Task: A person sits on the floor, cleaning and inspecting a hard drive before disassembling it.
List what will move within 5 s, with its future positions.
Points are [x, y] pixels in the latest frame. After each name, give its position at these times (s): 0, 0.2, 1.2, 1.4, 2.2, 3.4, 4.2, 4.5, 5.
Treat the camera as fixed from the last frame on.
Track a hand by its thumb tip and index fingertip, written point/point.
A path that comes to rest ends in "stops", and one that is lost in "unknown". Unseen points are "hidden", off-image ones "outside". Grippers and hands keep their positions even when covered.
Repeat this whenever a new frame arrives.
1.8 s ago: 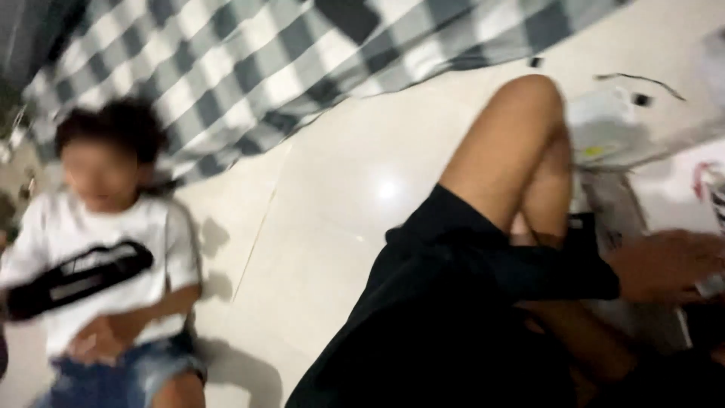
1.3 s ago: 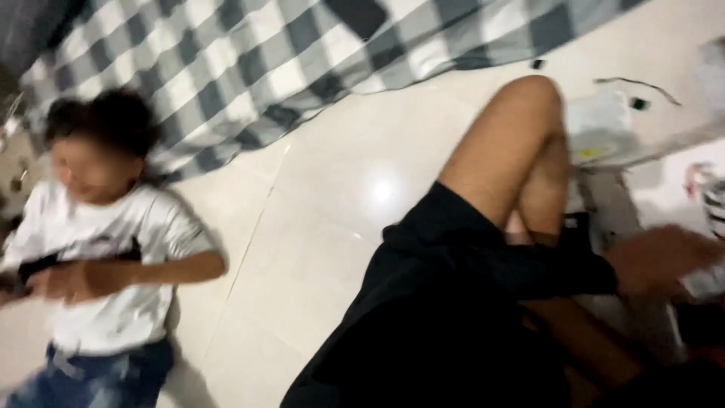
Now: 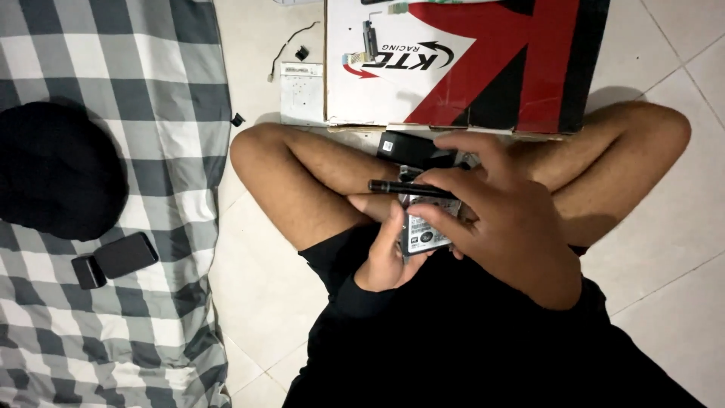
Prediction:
laptop hard drive: [428, 215] [429, 216] [431, 232] [428, 234] [415, 235] [420, 208] [396, 194] [393, 196] [395, 188]
labeled metal hard drive cover: [428, 218] [429, 218] [429, 238] hidden hidden [420, 209] [397, 198] [394, 199] [396, 191]
black precision screwdriver: [421, 190] [416, 191] [454, 265] [449, 272] [420, 275] [416, 170] [513, 233] [506, 234] [493, 263]
left hand: [396, 201]/[453, 210] [396, 203]/[453, 212] [392, 256]/[456, 207] [401, 264]/[455, 205] [392, 263]/[413, 238] [388, 187]/[447, 195] [357, 191]/[418, 153] [389, 199]/[425, 161] [392, 188]/[422, 153]
right hand: [416, 206]/[429, 179] [414, 210]/[427, 181] [451, 241]/[447, 230] [444, 240]/[446, 236] [445, 236]/[423, 242] [421, 194]/[438, 165] [448, 243]/[455, 223] [442, 231]/[459, 226] [431, 254]/[434, 235]

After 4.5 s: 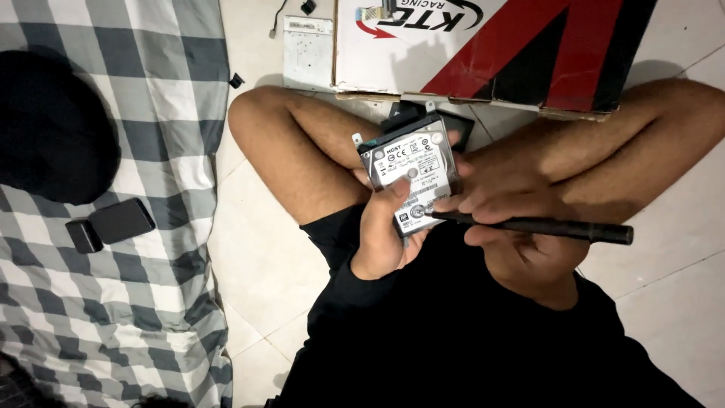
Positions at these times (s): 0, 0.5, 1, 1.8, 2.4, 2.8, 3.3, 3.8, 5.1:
laptop hard drive: [410, 176] [412, 167] [464, 82] [473, 53] stops
labeled metal hard drive cover: [411, 179] [413, 170] [464, 82] [473, 54] stops
black precision screwdriver: [538, 227] [519, 257] [508, 114] [482, 49] [484, 38] [490, 32] [491, 37] [485, 38] [532, 18]
left hand: [406, 179]/[448, 137] [411, 167]/[445, 127] [453, 87]/[461, 84] [495, 44]/[508, 3] [499, 44]/[496, 28] [495, 42]/[496, 23] [499, 54]/[496, 25] [490, 51]/[493, 27] [475, 78]/[482, 66]
right hand: [464, 218]/[484, 214] [449, 242]/[456, 223] [487, 111]/[464, 109] [481, 61]/[478, 76] [476, 61]/[467, 67] [478, 61]/[469, 57] [474, 61]/[469, 59] [480, 62]/[463, 62] [547, 13]/[541, 8]

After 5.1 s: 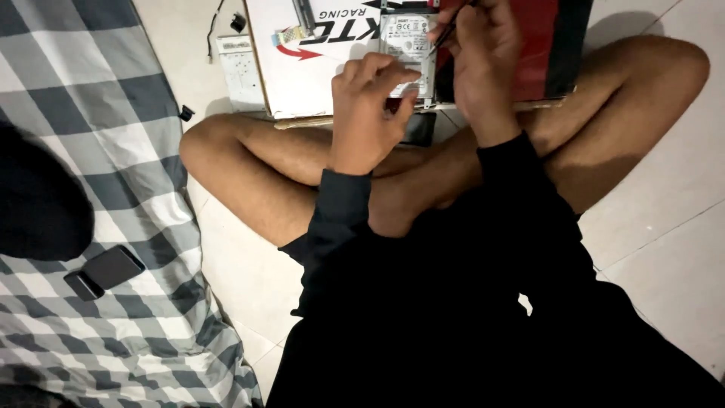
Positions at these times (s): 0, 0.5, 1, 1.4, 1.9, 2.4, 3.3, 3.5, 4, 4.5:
black precision screwdriver: [452, 23] [452, 22] [453, 24] [455, 18] outside outside outside outside [489, 8] [473, 2]
left hand: [411, 89]/[415, 76] [420, 84]/[422, 82] [413, 82]/[421, 74] [425, 86]/[427, 83] [427, 95]/[427, 92] [424, 92]/[425, 95] [187, 114]/[196, 107] [181, 99]/[176, 89] [227, 70]/[229, 66] [227, 75]/[234, 74]
right hand: [466, 17]/[460, 9] [464, 19]/[459, 9] [465, 15]/[465, 4] [463, 14]/outside [469, 2]/outside outside outside outside outside outside

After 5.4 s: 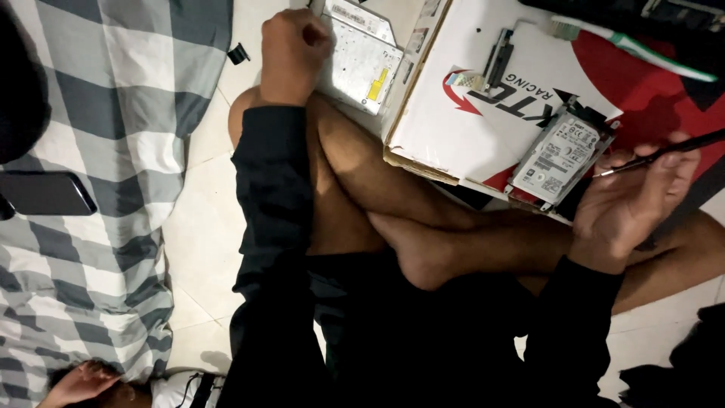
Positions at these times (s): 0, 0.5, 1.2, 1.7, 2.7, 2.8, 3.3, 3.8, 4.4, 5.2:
black precision screwdriver: [659, 154] [660, 153] [662, 154] [661, 154] [659, 154] [661, 154] [660, 172] [663, 145] [656, 147] [654, 151]
left hand: [319, 37]/[325, 42] [319, 44]/[328, 42] [320, 19]/[329, 19] [324, 14]/[331, 20] [327, 30]/[337, 30] [322, 34]/[336, 31] [529, 147]/[535, 114] [527, 205]/[612, 127] [530, 204]/[602, 130] [517, 193]/[582, 121]
right hand: [669, 152]/[680, 147] [671, 151]/[678, 144] [672, 153]/[680, 145] [675, 151]/[680, 140] [674, 152]/[679, 139] [673, 151]/[682, 143] [630, 170]/[629, 157] [626, 156]/[621, 139] [623, 159]/[622, 139] [621, 160]/[628, 138]

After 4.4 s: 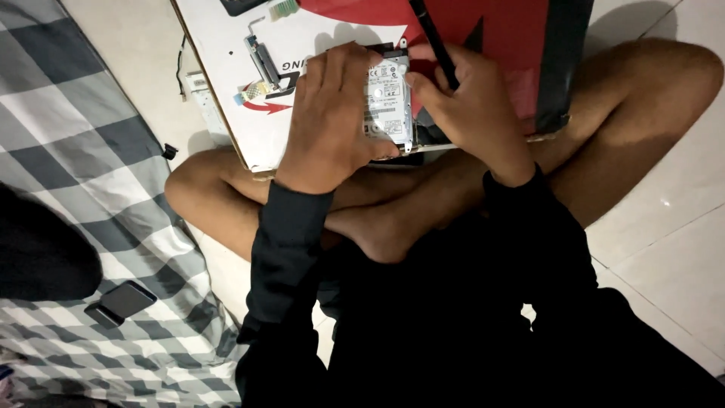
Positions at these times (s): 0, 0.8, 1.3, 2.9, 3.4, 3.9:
laptop hard drive: [383, 101] [384, 100] [385, 100] [393, 107] [395, 112] [399, 110]
labeled metal hard drive cover: [383, 102] [384, 101] [385, 101] [391, 105] [393, 109] [400, 110]
black precision screwdriver: [435, 43] [431, 50] [436, 49] [454, 125] [453, 130] [445, 127]
left hand: [395, 152]/[378, 61] [390, 145]/[369, 61] [389, 143]/[374, 46] unknown
right hand: [410, 75]/[404, 56] [404, 78]/[402, 53] [403, 76]/[403, 58] [416, 145]/[420, 98] [416, 144]/[419, 99] [421, 143]/[416, 131]

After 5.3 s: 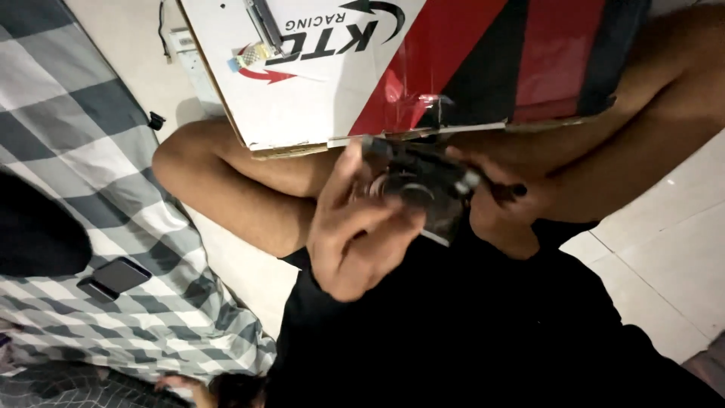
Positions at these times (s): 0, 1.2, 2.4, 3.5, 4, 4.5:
laptop hard drive: [419, 184] [420, 103] [427, 93] [427, 93] [427, 91] [393, 118]
labeled metal hard drive cover: [408, 212] [427, 205] [330, 200] [281, 128] stops
black precision screwdriver: [505, 192] [493, 149] [509, 140] [514, 67] hidden hidden
left hand: [417, 212]/[408, 205] [430, 236]/[437, 237] [324, 216]/[309, 234] [324, 198]/[316, 195] [407, 144]/[391, 154] [384, 177]/[364, 147]
right hand: [480, 177]/[477, 162] [459, 152]/[462, 129] [489, 155]/[495, 140] [511, 73]/[518, 56] unknown

